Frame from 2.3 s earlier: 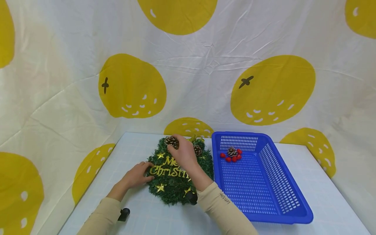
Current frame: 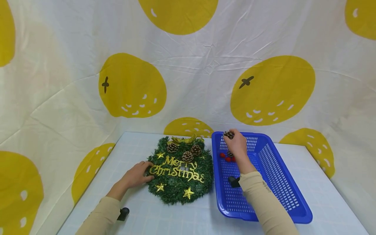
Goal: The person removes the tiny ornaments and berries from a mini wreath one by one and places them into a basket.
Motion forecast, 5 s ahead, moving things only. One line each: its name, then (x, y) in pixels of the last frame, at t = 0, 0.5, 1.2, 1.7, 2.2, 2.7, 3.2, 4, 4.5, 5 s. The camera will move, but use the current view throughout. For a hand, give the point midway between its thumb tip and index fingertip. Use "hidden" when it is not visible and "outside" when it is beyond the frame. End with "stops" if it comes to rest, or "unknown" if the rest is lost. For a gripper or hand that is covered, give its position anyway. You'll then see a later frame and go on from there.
brown pine cone with white tips: (229, 135) (241, 142) (242, 145) (244, 146) (244, 147) (245, 151) (246, 156) stops
right hand: (228, 133) (242, 142) (244, 146) (245, 149) (245, 148) (236, 135) (211, 128) (185, 144) (185, 155) (185, 156)

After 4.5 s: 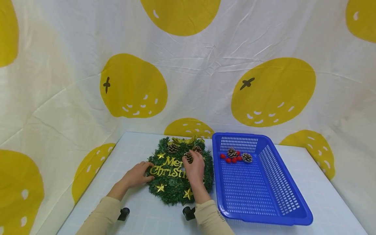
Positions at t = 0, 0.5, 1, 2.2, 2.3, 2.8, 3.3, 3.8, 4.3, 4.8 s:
brown pine cone with white tips: (188, 157) (188, 158) (187, 157) (186, 145) (188, 142) (201, 130) (214, 129) (226, 133) (226, 143) (225, 145)
right hand: (185, 155) (185, 157) (184, 157) (182, 143) (183, 140) (196, 128) (210, 127) (221, 132) (224, 143) (222, 146)

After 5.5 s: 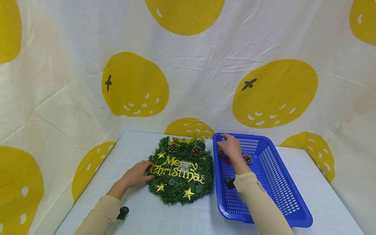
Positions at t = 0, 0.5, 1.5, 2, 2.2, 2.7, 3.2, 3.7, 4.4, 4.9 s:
brown pine cone with white tips: (197, 151) (197, 151) hidden hidden hidden (194, 151) (196, 151) (195, 150) (196, 147) (196, 141)
right hand: (220, 139) (210, 131) (189, 132) (182, 137) (182, 140) (189, 148) (194, 149) (193, 150) (194, 145) (193, 140)

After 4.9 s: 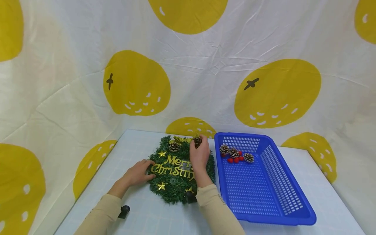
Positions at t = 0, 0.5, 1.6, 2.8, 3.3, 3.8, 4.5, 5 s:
brown pine cone with white tips: (198, 140) (199, 135) (214, 127) (237, 139) (234, 142) hidden hidden (233, 146)
right hand: (194, 139) (195, 131) (210, 124) (235, 138) (233, 143) (232, 137) (214, 127) (198, 129)

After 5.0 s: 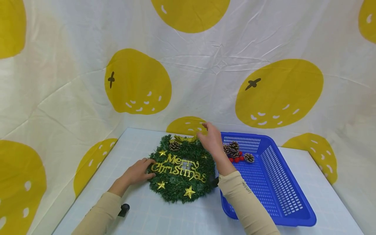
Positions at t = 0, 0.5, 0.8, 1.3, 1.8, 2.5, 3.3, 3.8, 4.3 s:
right hand: (199, 128) (188, 134) (185, 136) (182, 139) (179, 143) (173, 143) (172, 146) stops

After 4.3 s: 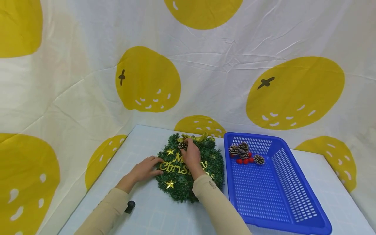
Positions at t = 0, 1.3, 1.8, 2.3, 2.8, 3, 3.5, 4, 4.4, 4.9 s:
brown pine cone with white tips: (183, 146) (192, 130) (206, 126) (219, 128) (238, 129) (246, 132) (258, 139) (258, 143) (257, 145) (254, 150)
right hand: (181, 145) (186, 129) (200, 125) (214, 126) (234, 127) (243, 130) (258, 139) (259, 143) (258, 145) (258, 147)

